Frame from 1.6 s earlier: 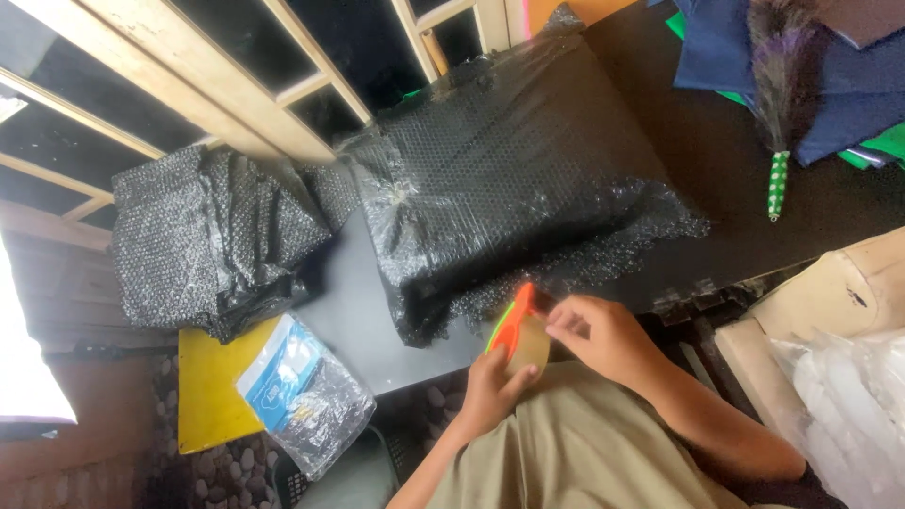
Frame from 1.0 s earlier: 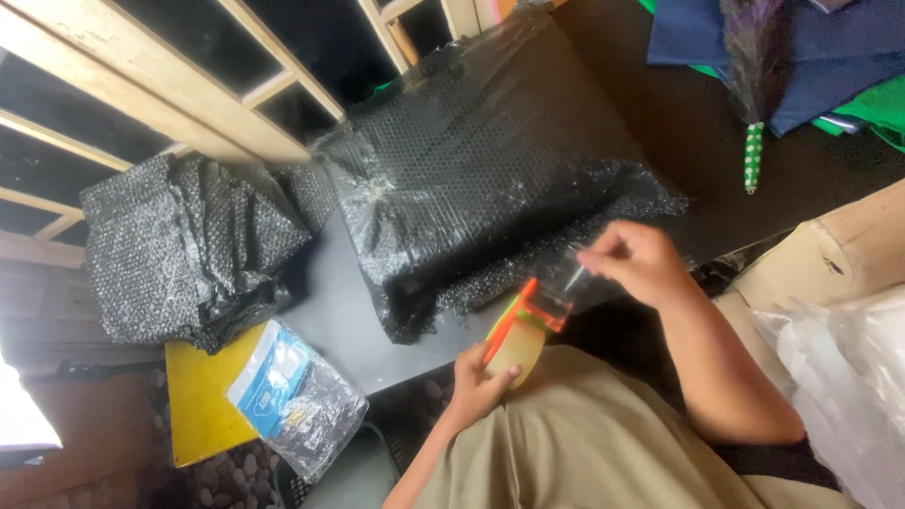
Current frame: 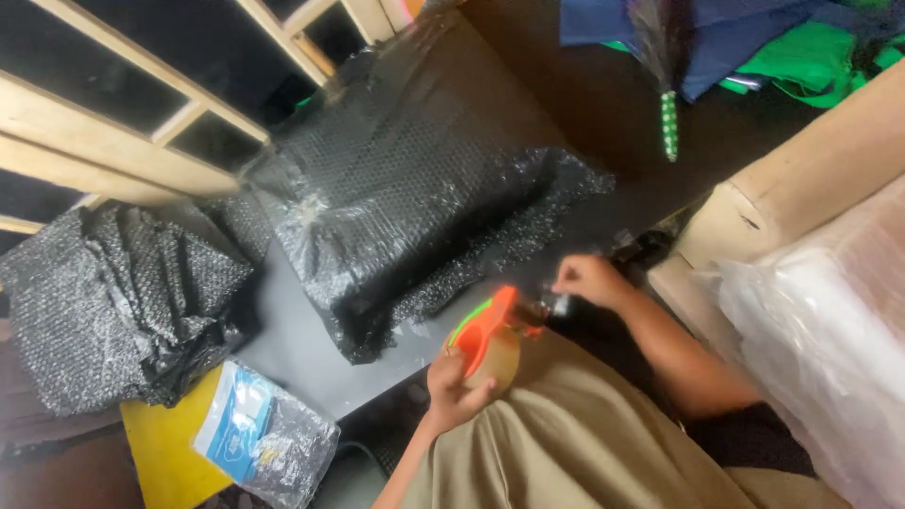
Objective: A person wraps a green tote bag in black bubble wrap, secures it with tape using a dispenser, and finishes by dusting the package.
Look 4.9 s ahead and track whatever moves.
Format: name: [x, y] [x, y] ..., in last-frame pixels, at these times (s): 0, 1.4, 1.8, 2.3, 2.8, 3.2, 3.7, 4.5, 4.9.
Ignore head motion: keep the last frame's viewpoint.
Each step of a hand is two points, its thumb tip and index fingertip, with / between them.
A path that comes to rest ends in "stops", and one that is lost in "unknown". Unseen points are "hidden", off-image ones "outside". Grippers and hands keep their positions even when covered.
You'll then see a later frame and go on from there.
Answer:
orange tape dispenser with tape roll: [489, 341] [453, 349] [429, 370] [418, 385] [442, 383] [453, 360] [462, 351] stops
left hand: [494, 382]/[470, 367] [468, 381]/[437, 401] [436, 408]/[424, 402] [414, 415]/[411, 402] [434, 411]/[416, 425] [448, 395]/[436, 406] [461, 378]/[454, 384] [466, 368]/[453, 373] [472, 379]/[453, 377]
right hand: [553, 293]/[558, 286] [477, 316]/[481, 314] [437, 342]/[455, 341] [452, 298]/[467, 299] [475, 325]/[488, 328] [527, 312]/[537, 302] [537, 297]/[540, 275] [480, 310]/[484, 305] [475, 314]/[486, 312]

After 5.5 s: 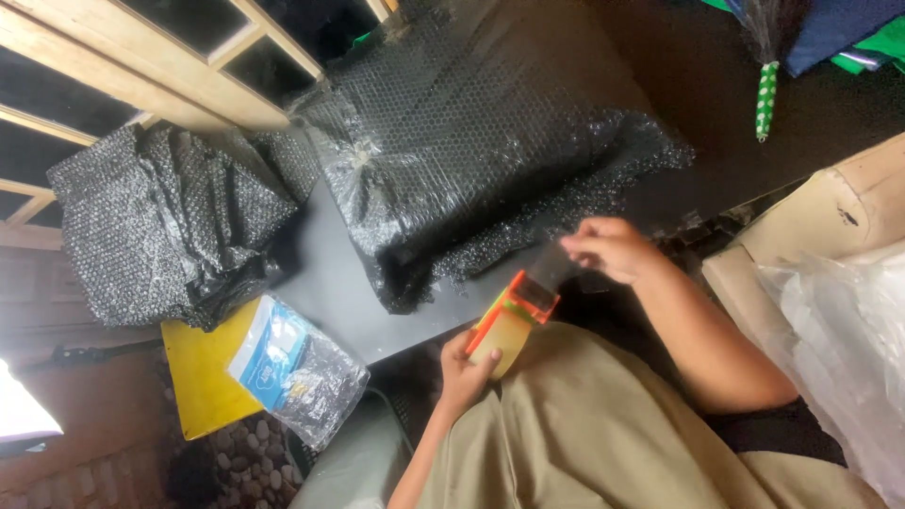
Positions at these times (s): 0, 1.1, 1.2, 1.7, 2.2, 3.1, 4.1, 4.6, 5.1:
orange tape dispenser with tape roll: [509, 324] [483, 329] [482, 328] [483, 308] [501, 294] [516, 302] [463, 333] [325, 324] [323, 332]
clear tape strip: hidden hidden hidden hidden hidden [565, 244] [510, 293] [525, 305] [530, 305]
left hand: [504, 349]/[490, 353] [475, 362]/[463, 349] [476, 357]/[467, 351] [492, 341]/[479, 341] [511, 329]/[485, 339] [510, 329]/[494, 333] [470, 369]/[448, 370] [341, 333]/[323, 335] [359, 335]/[340, 343]
right hand: [563, 244]/[578, 248] [552, 283]/[560, 275] [553, 283]/[562, 273] [514, 263]/[511, 238] [526, 262]/[531, 263] [572, 226]/[587, 232] [512, 290]/[527, 296] [526, 294]/[525, 292] [528, 295]/[537, 277]

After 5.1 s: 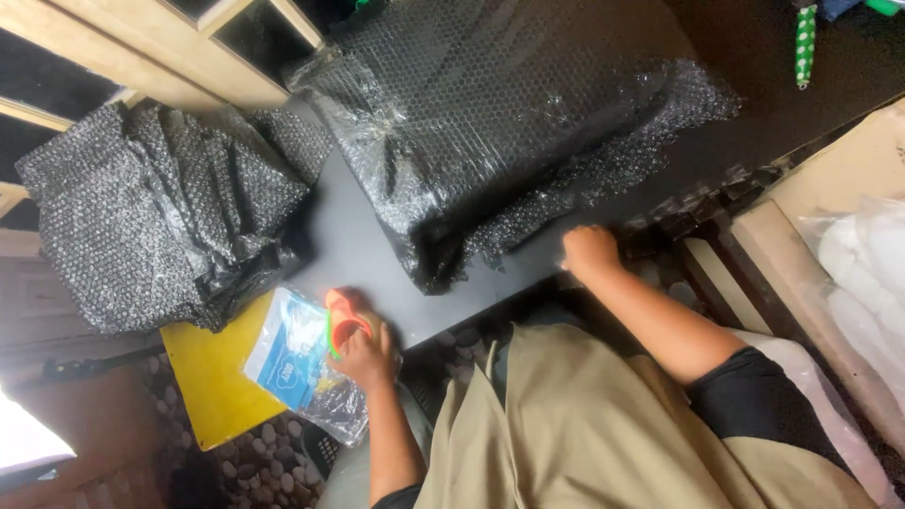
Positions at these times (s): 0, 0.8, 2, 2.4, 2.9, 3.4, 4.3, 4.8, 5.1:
black bubble-wrapped package: [506, 113] [509, 97] [514, 82] [518, 78] [516, 75] [522, 76] [521, 80] [522, 81] [529, 83]
left hand: [387, 324]/[367, 334] [544, 240]/[543, 207] [518, 174]/[521, 170] [521, 175]/[521, 177] [526, 163]/[530, 157] [538, 166]/[541, 154] [543, 154]/[545, 150] stops
right hand: [566, 268]/[573, 249] [583, 194]/[577, 181] [587, 154]/[582, 142] [586, 163]/[586, 160] [553, 137]/[549, 141] [556, 145]/[558, 144] [556, 145]/[553, 143] [730, 130]/[739, 121] [720, 198]/[729, 184]

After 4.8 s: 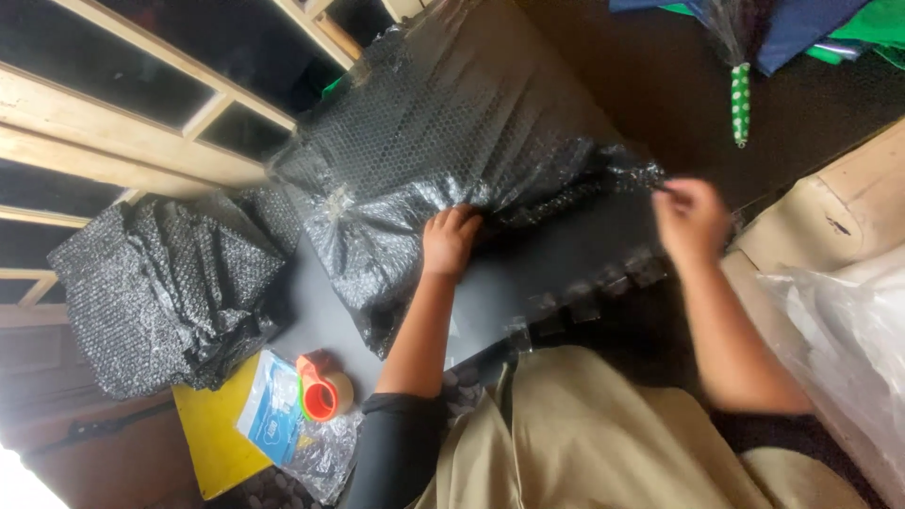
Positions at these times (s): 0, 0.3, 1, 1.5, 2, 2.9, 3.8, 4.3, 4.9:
left hand: [477, 225]/[478, 219] [480, 224]/[479, 223] [469, 267]/[466, 249] [462, 257]/[461, 257] [456, 246]/[448, 251] [464, 249]/[455, 249] [486, 254]/[462, 232] [470, 246]/[465, 233] [470, 245]/[465, 233]
right hand: [654, 198]/[662, 188] [658, 261]/[665, 247] [523, 249]/[513, 239] [483, 249]/[481, 251] [483, 247]/[483, 228] [476, 234]/[483, 233] [708, 246]/[707, 250] [690, 243]/[694, 247] [639, 249]/[641, 246]

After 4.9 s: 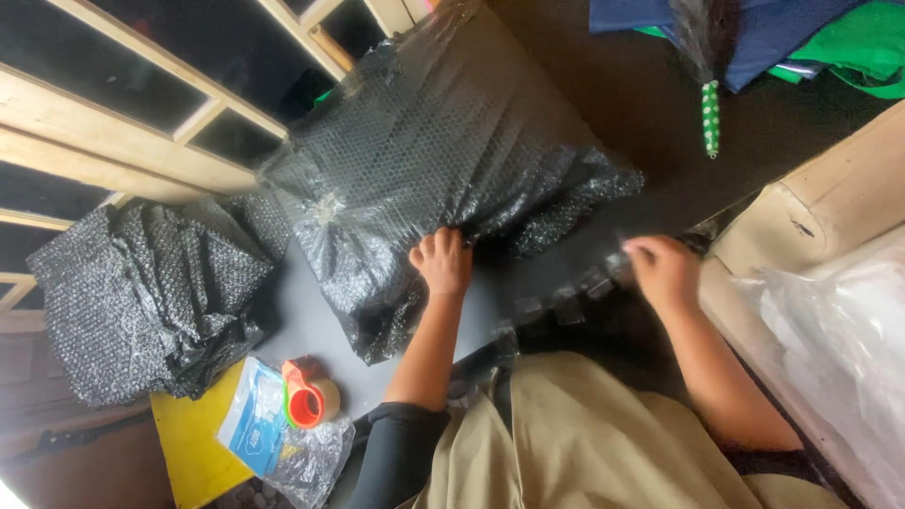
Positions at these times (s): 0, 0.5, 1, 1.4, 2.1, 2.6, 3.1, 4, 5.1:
black bubble-wrapped package: [438, 170] [436, 166] [431, 160] [430, 157] [435, 155] [438, 155] [437, 157] [420, 176] [435, 173]
left hand: [462, 247]/[457, 234] [458, 243]/[456, 233] [465, 239]/[457, 236] [468, 233]/[456, 237] [461, 223]/[461, 229] [465, 229]/[461, 230] [359, 339]/[335, 336] [369, 344]/[355, 338] [386, 318]/[385, 311]
right hand: [624, 250]/[626, 247] [479, 240]/[486, 246] [468, 223]/[468, 229] [464, 215]/[459, 206] [487, 215]/[473, 199] [468, 217]/[479, 204] [535, 299]/[529, 296] [420, 326]/[396, 312] [411, 303]/[413, 299]

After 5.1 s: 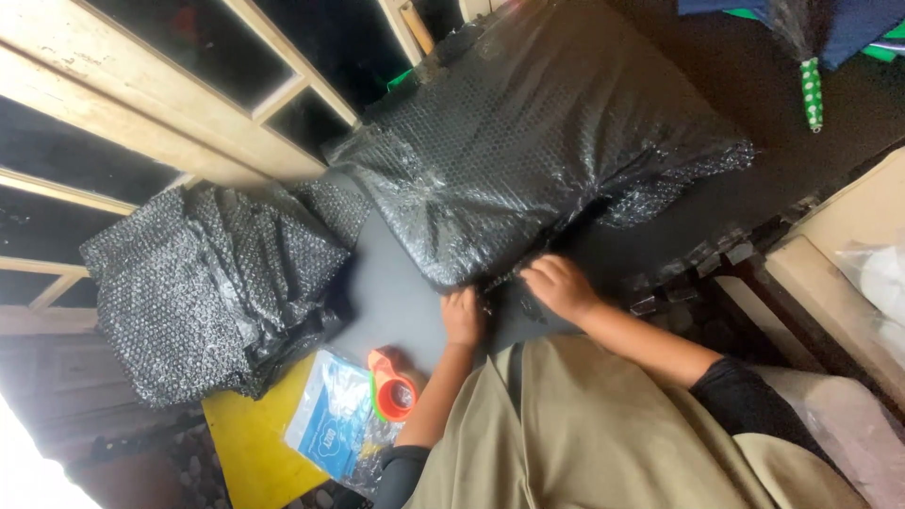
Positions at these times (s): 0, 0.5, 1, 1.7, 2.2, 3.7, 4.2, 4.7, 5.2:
left hand: [474, 301]/[474, 293] [474, 302]/[480, 291] [473, 299]/[479, 290] [468, 289]/[473, 286] [466, 281]/[466, 274] [470, 280]/[458, 265] [472, 280]/[459, 266] [469, 280]/[459, 266] [452, 286]/[448, 283]
right hand: [520, 277]/[523, 273] [513, 272]/[516, 274] [508, 269]/[509, 269] [486, 277]/[491, 277] [490, 272]/[502, 265] [528, 291]/[528, 285] [476, 267]/[484, 265] [478, 273]/[474, 267] [474, 261]/[480, 267]

